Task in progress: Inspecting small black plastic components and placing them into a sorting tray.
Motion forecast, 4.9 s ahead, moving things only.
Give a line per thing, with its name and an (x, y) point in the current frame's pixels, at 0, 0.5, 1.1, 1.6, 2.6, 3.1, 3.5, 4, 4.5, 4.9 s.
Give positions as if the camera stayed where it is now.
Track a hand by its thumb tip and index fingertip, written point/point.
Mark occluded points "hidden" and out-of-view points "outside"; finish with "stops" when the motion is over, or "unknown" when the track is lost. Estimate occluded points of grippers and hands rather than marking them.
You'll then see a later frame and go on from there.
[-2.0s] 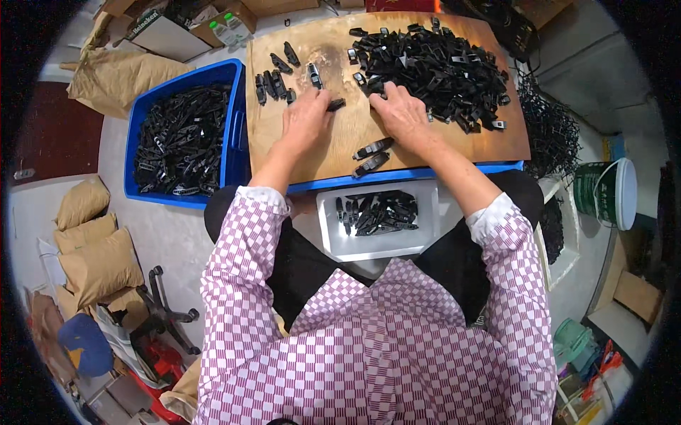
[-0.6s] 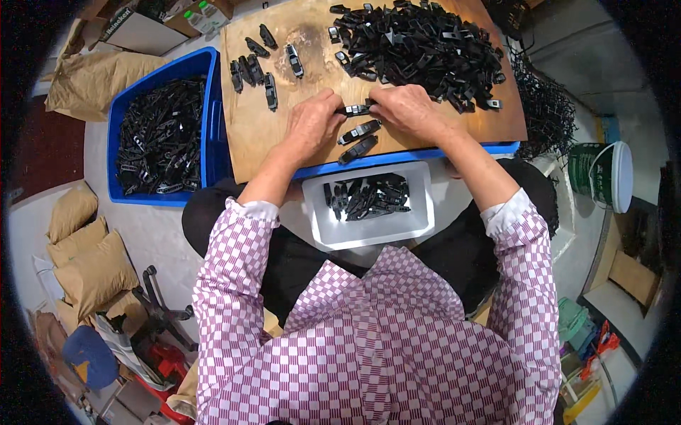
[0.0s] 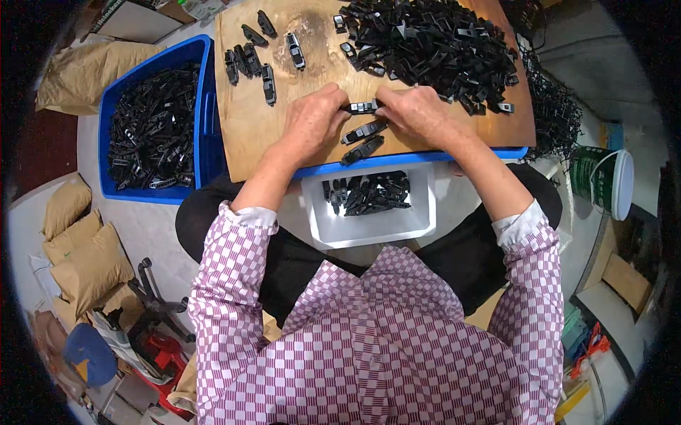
long black plastic clip: (268, 84) (268, 84) (273, 75) (352, 118) (355, 128) (355, 128) (355, 128) (355, 128) (355, 128) (359, 138)
long black plastic clip: (295, 50) (295, 50) (295, 50) (295, 50) (295, 50) (332, 78) (360, 102) (360, 108) (354, 105) (364, 122)
small black plastic cap: hidden hidden (386, 90) (393, 109) hidden hidden hidden hidden hidden hidden
small black plastic cap: hidden hidden hidden hidden hidden hidden (388, 94) (377, 88) (363, 103) hidden
left hand: (346, 116)/(342, 108) (343, 129)/(339, 121) (271, 86)/(262, 83) (333, 117)/(330, 109) (328, 107)/(326, 95) (323, 73)/(317, 61) (343, 121)/(353, 105) (342, 112)/(341, 105) (342, 112)/(338, 105) (338, 109)/(332, 100)
right hand: (383, 111)/(392, 103) (390, 98)/(399, 90) (389, 97)/(390, 85) (403, 109)/(405, 104) (366, 99)/(370, 91) (376, 80)/(372, 74) (389, 94)/(390, 93) (382, 98)/(391, 91) (365, 112)/(372, 104) (362, 86)/(367, 77)

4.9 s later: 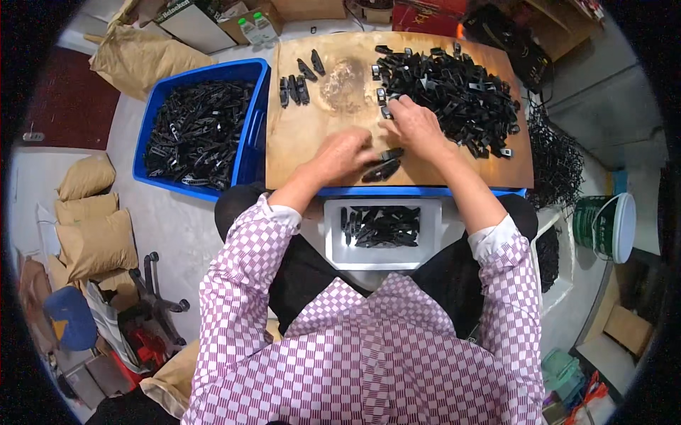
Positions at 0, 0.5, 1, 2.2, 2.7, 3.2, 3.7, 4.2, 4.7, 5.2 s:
long black plastic clip: (302, 89) (327, 103) (347, 115) (360, 115) (365, 124) (371, 136) (375, 143) (373, 141) (371, 147) (371, 147)
long black plastic clip: (317, 62) (317, 62) (317, 62) (317, 62) (317, 62) (317, 62) (317, 62) (317, 62) (317, 62) (341, 72)
long black plastic clip: (293, 89) (293, 89) (293, 89) (293, 89) (293, 89) (293, 89) (293, 89) (293, 89) (293, 89) (298, 105)
small black plastic cap: (386, 112) (397, 117) hidden (463, 179) (391, 136) (392, 132) (388, 140) (383, 140) hidden hidden
left hand: (366, 145)/(361, 137) (311, 95)/(303, 91) (336, 106)/(337, 97) (324, 126)/(335, 106) (354, 125)/(362, 112) (356, 137)/(357, 128) (362, 144)/(359, 137) (362, 143)/(359, 137) (343, 112)/(338, 100) (339, 83)/(333, 69)
right hand: (388, 128)/(393, 121) (394, 124)/(393, 117) (396, 131)/(399, 126) (457, 185)/(460, 172) (391, 143)/(394, 133) (391, 142)/(396, 134) (391, 148)/(399, 142) (383, 150)/(394, 143) (378, 125)/(384, 117) (376, 111)/(376, 107)

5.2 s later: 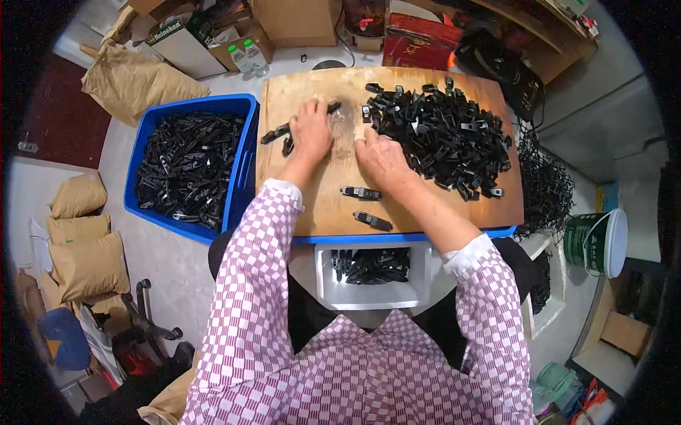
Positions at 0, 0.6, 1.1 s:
long black plastic clip: (332, 108) (344, 136) (344, 136)
long black plastic clip: (296, 109) (296, 109) (334, 139)
long black plastic clip: (288, 145) (291, 158) (291, 158)
small black plastic cap: hidden (411, 180) (404, 199)
left hand: (330, 120)/(324, 105) (370, 199)/(367, 189) (341, 146)/(337, 138)
right hand: (368, 151)/(367, 147) (403, 184)/(405, 169) (404, 202)/(407, 192)

